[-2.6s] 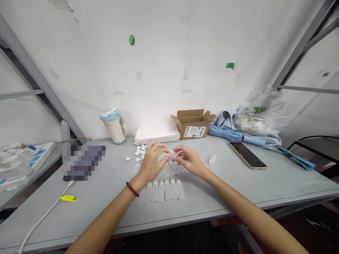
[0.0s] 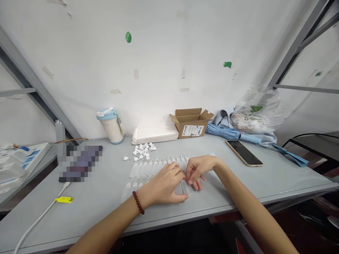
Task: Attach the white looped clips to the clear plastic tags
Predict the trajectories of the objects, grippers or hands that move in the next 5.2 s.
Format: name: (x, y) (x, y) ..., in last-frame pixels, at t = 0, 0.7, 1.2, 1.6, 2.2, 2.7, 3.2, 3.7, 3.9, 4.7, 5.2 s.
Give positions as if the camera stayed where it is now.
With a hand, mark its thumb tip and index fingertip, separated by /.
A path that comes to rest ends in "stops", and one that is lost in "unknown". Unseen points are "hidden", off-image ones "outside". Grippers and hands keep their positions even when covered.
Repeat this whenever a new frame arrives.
clear plastic dropper bottle: (212, 155) (211, 156) (204, 154) (199, 148) (196, 145) (180, 150) (173, 155) (172, 148) (169, 139) (170, 145) (164, 151)
white looped cap: (126, 158) (126, 158) (126, 158) (126, 158) (126, 158) (126, 158) (126, 158) (126, 158) (126, 158) (144, 152) (156, 148)
left hand: (187, 197)/(186, 185) (149, 152)/(152, 156) (140, 146)/(143, 146) (150, 156)/(158, 160) (150, 157)/(160, 158) (157, 154)/(167, 148) (164, 157)/(175, 150) (166, 158)/(176, 149) (165, 157)/(174, 149) (128, 159)/(129, 160) (160, 150)/(159, 145)
right hand: (189, 185)/(191, 187) (208, 157)/(205, 153) (206, 158)/(203, 155) (198, 150)/(200, 149) (196, 148)/(198, 147) (180, 153)/(181, 153) (175, 158)/(174, 155) (172, 150)/(169, 144) (170, 141)/(169, 136) (172, 148)/(169, 143) (165, 155)/(162, 150)

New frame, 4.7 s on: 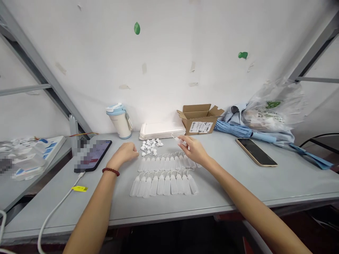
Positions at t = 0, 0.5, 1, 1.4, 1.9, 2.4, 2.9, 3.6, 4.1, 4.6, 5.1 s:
clear plastic dropper bottle: (179, 141) (173, 147) (172, 149) (173, 149) (171, 150) (172, 149) (173, 149) (173, 150) (174, 149) (173, 151) (178, 139)
white looped cap: (152, 148) (165, 144) (166, 145) (167, 146) (165, 148) (166, 148) (167, 149) (168, 149) (169, 149) (169, 151) (172, 140)
left hand: (136, 154)/(137, 155) (168, 146)/(167, 141) (168, 146)/(168, 145) (168, 148)/(168, 143) (168, 148)/(160, 147) (167, 144)/(166, 149) (169, 150)/(170, 149) (170, 151)/(167, 160) (169, 147)/(170, 158) (171, 151)/(169, 161) (163, 146)/(164, 148)
right hand: (180, 144)/(177, 139) (173, 151)/(170, 146) (172, 152)/(170, 146) (173, 152)/(171, 147) (171, 153)/(170, 149) (172, 152)/(171, 148) (172, 150)/(171, 148) (174, 148)/(171, 150) (174, 149)/(169, 148) (174, 145)/(176, 154) (183, 138)/(181, 141)

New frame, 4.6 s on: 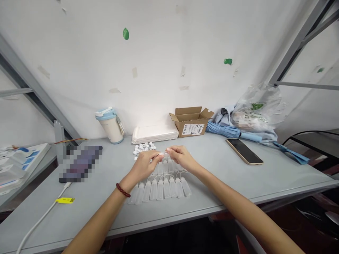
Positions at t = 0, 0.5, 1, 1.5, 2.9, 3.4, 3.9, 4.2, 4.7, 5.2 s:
clear plastic dropper bottle: (166, 154) (171, 142) (182, 141) (186, 143) (188, 140) stops
clear plastic dropper bottle: hidden (191, 163) (191, 163) (191, 163) (191, 163) (191, 163) (191, 163) (190, 163) (190, 147) (165, 148)
white looped cap: (161, 155) (165, 143) (177, 141) (181, 143) (183, 139) stops
white looped cap: hidden hidden (148, 156) (149, 156) (152, 155) (152, 155) (153, 155) (152, 154) (152, 151) (155, 147)
left hand: (164, 155)/(162, 164) (156, 150)/(157, 152) (147, 155)/(149, 155) (149, 156)/(150, 159) (150, 155)/(151, 156) (151, 154)/(152, 156) (151, 154)/(152, 155) (152, 153)/(153, 153) (154, 152)/(155, 152) (158, 149)/(159, 146)
right hand: (167, 149)/(169, 157) (175, 141)/(174, 144) (185, 142)/(182, 138) (187, 144)/(183, 142) unknown

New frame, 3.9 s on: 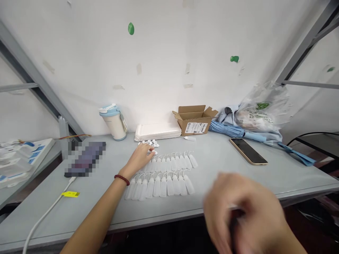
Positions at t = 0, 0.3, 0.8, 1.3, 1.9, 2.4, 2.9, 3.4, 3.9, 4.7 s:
clear plastic dropper bottle: (193, 162) (193, 161) (193, 146) (168, 146) (170, 151) (169, 152) (170, 153) stops
white looped cap: (155, 152) (154, 152) (155, 149) (158, 145) (163, 150) (163, 153) (164, 153) stops
left hand: (154, 151)/(155, 153) (154, 151)/(156, 151) (157, 150)/(158, 150) (161, 147)/(162, 144) (164, 152)/(165, 149) (165, 155)/(164, 153) (167, 155)/(165, 153) (167, 152)/(167, 158) (168, 152)/(168, 159) (168, 153)/(166, 163)

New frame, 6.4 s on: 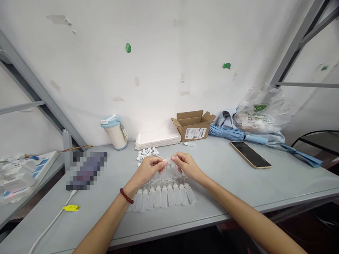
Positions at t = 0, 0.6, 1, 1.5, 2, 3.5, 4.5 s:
clear plastic dropper bottle: (171, 162) (184, 145) (189, 147) (189, 147) stops
white looped cap: (165, 162) (179, 145) (184, 148) (183, 147) stops
white looped cap: hidden hidden (155, 160) (156, 159) (153, 151) (150, 154) (156, 153)
left hand: (168, 162)/(164, 171) (146, 150)/(147, 152) (155, 160)/(157, 162) (158, 160)/(158, 164) (154, 151)/(153, 151) (152, 152)/(151, 152) (157, 155)/(156, 155)
right hand: (171, 157)/(174, 163) (186, 145)/(184, 144) (192, 147)/(188, 144) (192, 146)/(193, 143) (189, 149)/(191, 143) (188, 164)/(195, 165) (188, 162)/(194, 164)

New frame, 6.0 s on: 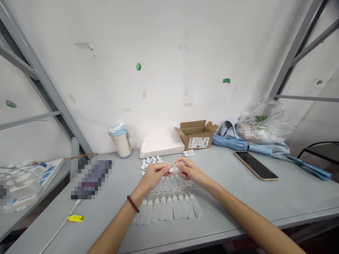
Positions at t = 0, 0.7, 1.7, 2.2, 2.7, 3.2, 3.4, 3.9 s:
left hand: (173, 167)/(174, 172) (174, 167)/(173, 178) (173, 165)/(171, 176) (172, 163)/(173, 176) (175, 167)/(171, 180) (175, 168)/(172, 180) (173, 165)/(173, 177) (174, 168)/(169, 181)
right hand: (176, 163)/(178, 166) (177, 162)/(179, 165) (178, 162)/(178, 165) (180, 160)/(178, 163) (179, 162)/(178, 164) (179, 160)/(179, 163) (178, 163)/(177, 164) (176, 165)/(182, 174)

